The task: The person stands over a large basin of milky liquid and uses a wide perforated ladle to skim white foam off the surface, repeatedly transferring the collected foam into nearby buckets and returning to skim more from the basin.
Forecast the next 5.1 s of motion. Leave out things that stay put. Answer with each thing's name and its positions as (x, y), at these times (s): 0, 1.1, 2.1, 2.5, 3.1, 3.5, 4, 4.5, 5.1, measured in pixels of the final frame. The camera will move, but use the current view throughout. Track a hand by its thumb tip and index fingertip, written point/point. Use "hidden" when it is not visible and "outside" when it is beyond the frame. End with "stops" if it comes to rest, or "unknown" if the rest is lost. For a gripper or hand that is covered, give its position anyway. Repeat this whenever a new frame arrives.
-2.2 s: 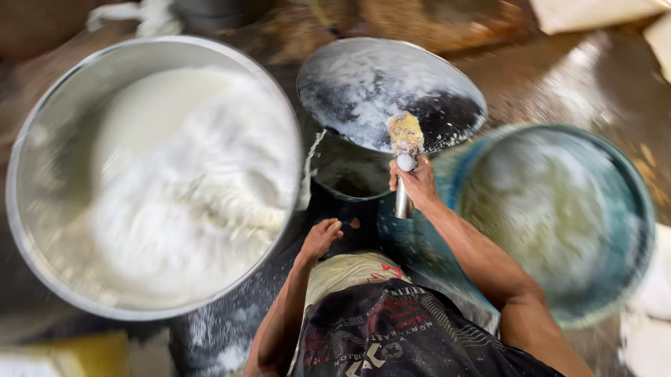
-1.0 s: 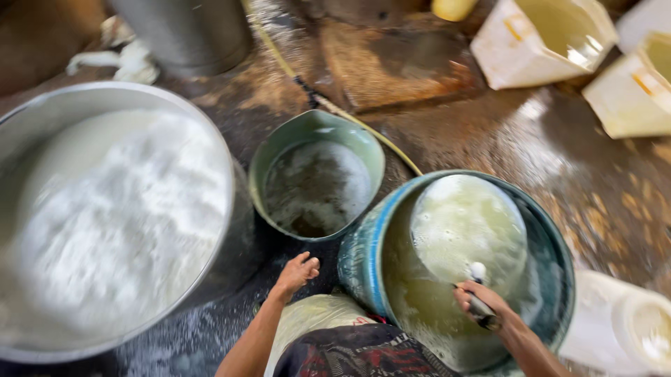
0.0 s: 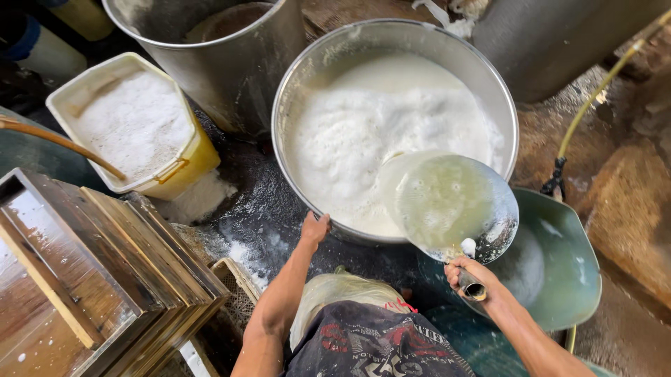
wide metal ladle with short handle: (458, 215) (394, 89) (374, 123) (431, 139) (430, 131) (370, 79) (350, 103) (410, 122) (451, 155)
left hand: (331, 211)/(325, 210) (321, 223)/(299, 222) (324, 209)/(310, 209) (328, 210)/(315, 212) (325, 215)/(313, 215) (321, 220)/(308, 219) (321, 216)/(308, 216) (326, 210)/(312, 210) (327, 212)/(313, 216)
right hand: (449, 260)/(448, 264) (401, 102)/(403, 105) (381, 129)/(390, 102) (436, 144)/(454, 122) (437, 151)/(436, 153) (381, 93)/(382, 90) (360, 105)/(363, 91) (416, 125)/(430, 110) (462, 172)/(468, 167)

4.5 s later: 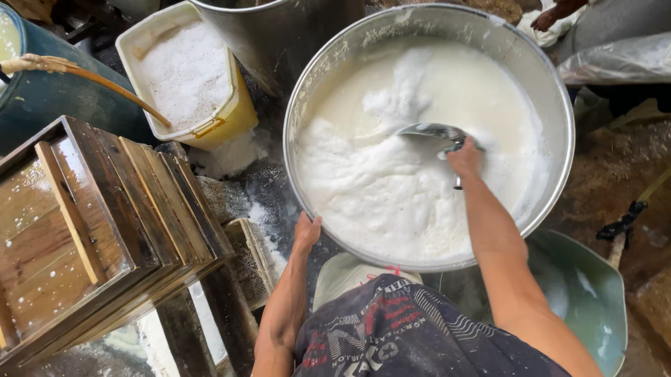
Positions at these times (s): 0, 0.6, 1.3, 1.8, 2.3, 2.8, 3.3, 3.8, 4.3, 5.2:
wide metal ladle with short handle: (437, 136) (476, 183) (408, 76) (389, 101) (440, 146) (466, 183) (420, 119) (355, 89) (389, 133) (448, 159)
right hand: (441, 143)/(465, 127) (481, 205)/(492, 201) (416, 91)/(420, 88) (392, 106)/(406, 86) (442, 151)/(461, 135) (477, 204)/(485, 198) (425, 143)/(426, 147) (371, 98)/(376, 90) (401, 140)/(411, 120) (450, 192)/(451, 197)

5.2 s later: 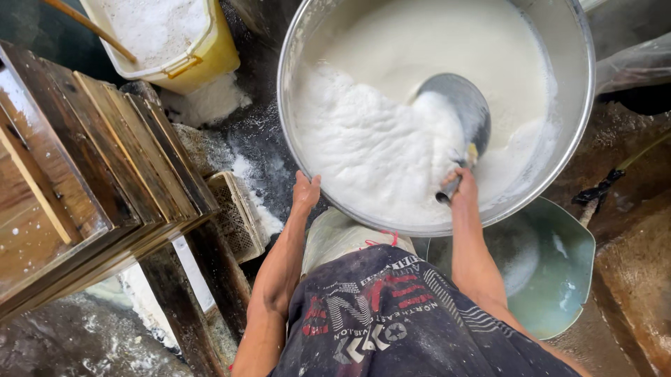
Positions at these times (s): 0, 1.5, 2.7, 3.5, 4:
wide metal ladle with short handle: (458, 117) (433, 118) outside outside outside
left hand: (322, 169)/(306, 166) (324, 169)/(309, 164) (350, 231)/(341, 228) (394, 298)/(391, 279) (414, 296)/(420, 279)
right hand: (456, 152)/(456, 158) (439, 129)/(454, 115) outside outside outside

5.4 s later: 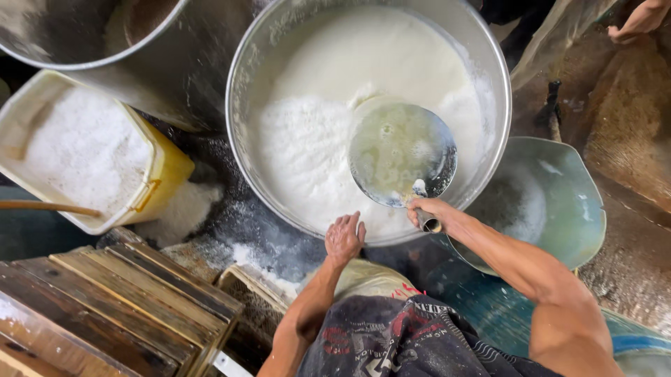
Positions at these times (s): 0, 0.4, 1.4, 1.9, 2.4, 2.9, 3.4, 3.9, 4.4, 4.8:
wide metal ladle with short handle: (404, 159) (454, 134) outside outside (634, 334) (479, 200) (467, 143) outside outside outside
left hand: (362, 223)/(358, 212) (357, 217)/(351, 207) (520, 349)/(540, 331) (508, 315)/(524, 295) (398, 219)/(392, 197) (376, 216)/(366, 203) (381, 212)/(372, 199) (515, 294)/(529, 273) (533, 342)/(549, 320) (523, 322)/(538, 299)
right hand: (405, 204)/(408, 208) (465, 186)/(468, 186) outside outside outside (476, 254)/(475, 259) (474, 193)/(475, 195) (603, 339)/(607, 339) outside outside

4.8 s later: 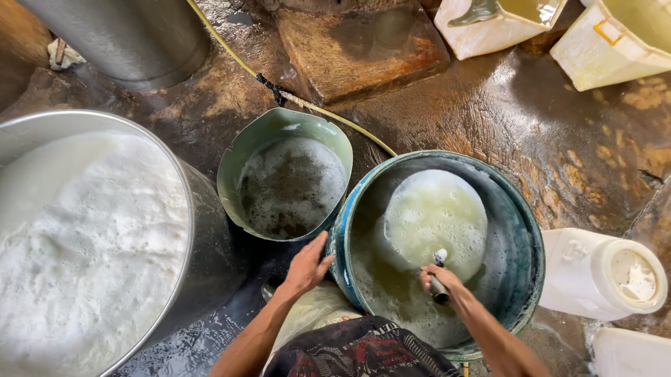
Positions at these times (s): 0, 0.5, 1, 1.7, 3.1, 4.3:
wide metal ladle with short handle: (435, 225) (394, 188) (217, 207) (132, 174) (10, 271) (92, 204)
left hand: (329, 259)/(322, 234) (200, 289)/(175, 281) (142, 345)/(125, 342) (142, 348)/(125, 345) (135, 353)/(109, 349) (136, 353)/(109, 348)
right hand: (418, 261)/(419, 266) (411, 242)/(411, 250) (256, 245)/(258, 251) (179, 195)/(178, 190) (29, 265)/outside (125, 209)/(129, 210)

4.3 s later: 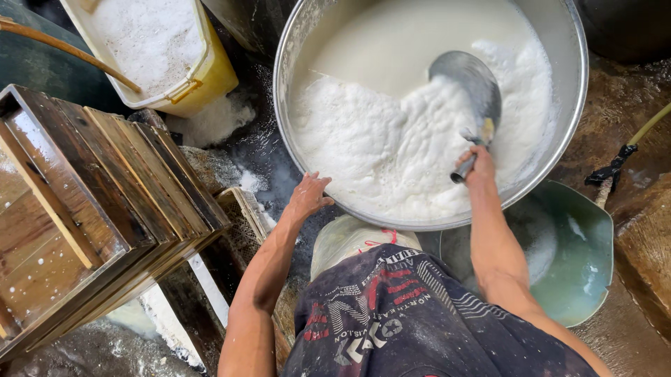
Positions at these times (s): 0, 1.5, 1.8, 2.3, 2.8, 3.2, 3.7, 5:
wide metal ladle with short handle: (470, 102) (432, 91) (468, 120) (458, 130) (410, 46) (356, 24) (403, 73) (428, 99)
right hand: (469, 134)/(470, 141) (442, 100)/(460, 78) (473, 134)/(502, 115) (465, 157)/(477, 150) (422, 71)/(428, 66) (373, 34)/(378, 6) (408, 82)/(418, 52) (438, 127)/(448, 118)

